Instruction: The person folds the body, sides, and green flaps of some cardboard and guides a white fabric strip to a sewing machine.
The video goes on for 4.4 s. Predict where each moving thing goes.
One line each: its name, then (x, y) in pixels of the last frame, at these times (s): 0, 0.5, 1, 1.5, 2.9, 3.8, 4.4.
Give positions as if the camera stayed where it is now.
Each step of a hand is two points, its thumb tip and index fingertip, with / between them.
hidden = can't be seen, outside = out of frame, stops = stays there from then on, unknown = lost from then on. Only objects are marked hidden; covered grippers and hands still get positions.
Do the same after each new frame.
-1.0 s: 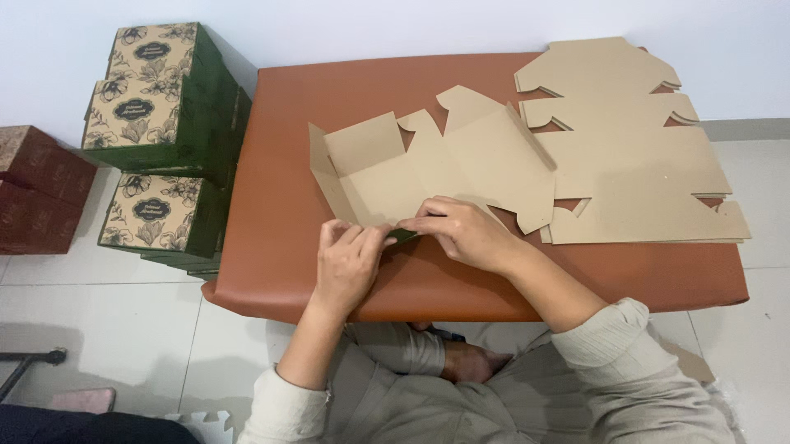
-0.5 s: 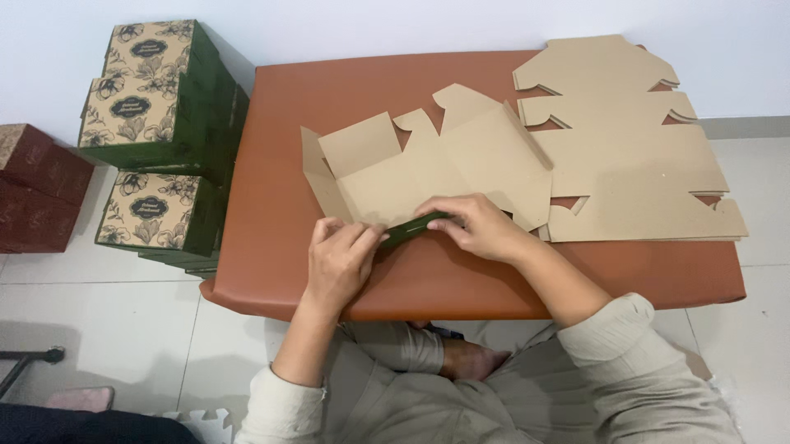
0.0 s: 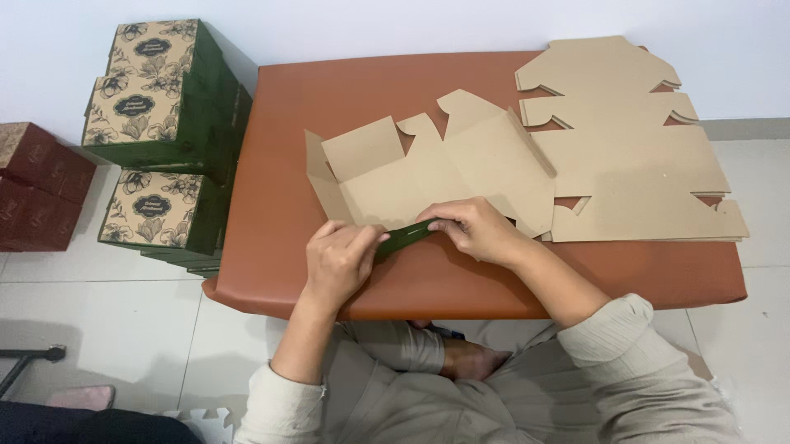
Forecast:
partly folded cardboard box blank: (431, 174) (432, 175) (434, 178) (431, 177) (429, 178) (431, 179) (410, 171)
left hand: (379, 233)/(381, 233) (380, 232)/(380, 236) (384, 230)/(382, 233) (386, 232)/(381, 234) (366, 244)/(356, 245) (385, 241)/(389, 237) (377, 288)/(365, 227)
right hand: (430, 222)/(418, 227) (429, 222)/(417, 228) (427, 228)/(415, 234) (424, 230)/(414, 234) (423, 228)/(412, 233) (419, 231)/(409, 236) (456, 213)/(445, 223)

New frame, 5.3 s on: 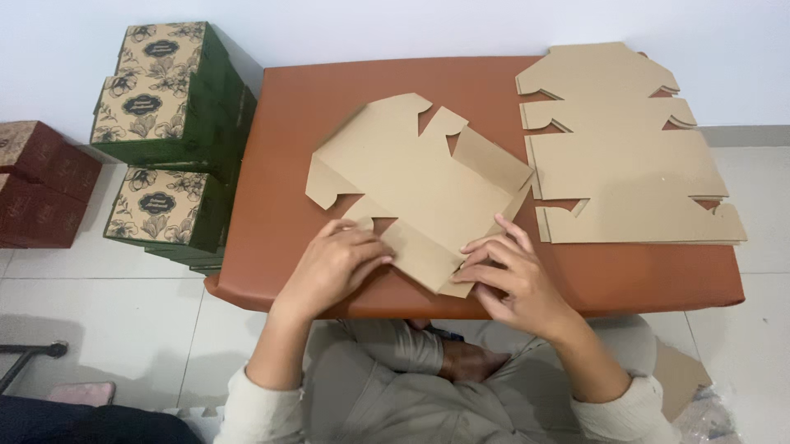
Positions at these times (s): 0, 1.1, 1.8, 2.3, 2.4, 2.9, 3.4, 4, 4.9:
partly folded cardboard box blank: (413, 185) (384, 208) stops
left hand: (388, 259)/(386, 255) (430, 250)/(430, 260) (430, 244)/(438, 255) (429, 238)/(450, 235) (430, 237)/(453, 234) (430, 238)/(449, 244) (428, 240)/(444, 247) stops
right hand: (470, 277)/(457, 282) (461, 254)/(463, 254) (455, 242)/(459, 243) (475, 244)/(473, 225) (475, 247)/(472, 239) (472, 241)/(472, 239) (475, 242)/(474, 243) (466, 245)/(465, 242) (459, 250)/(460, 248)

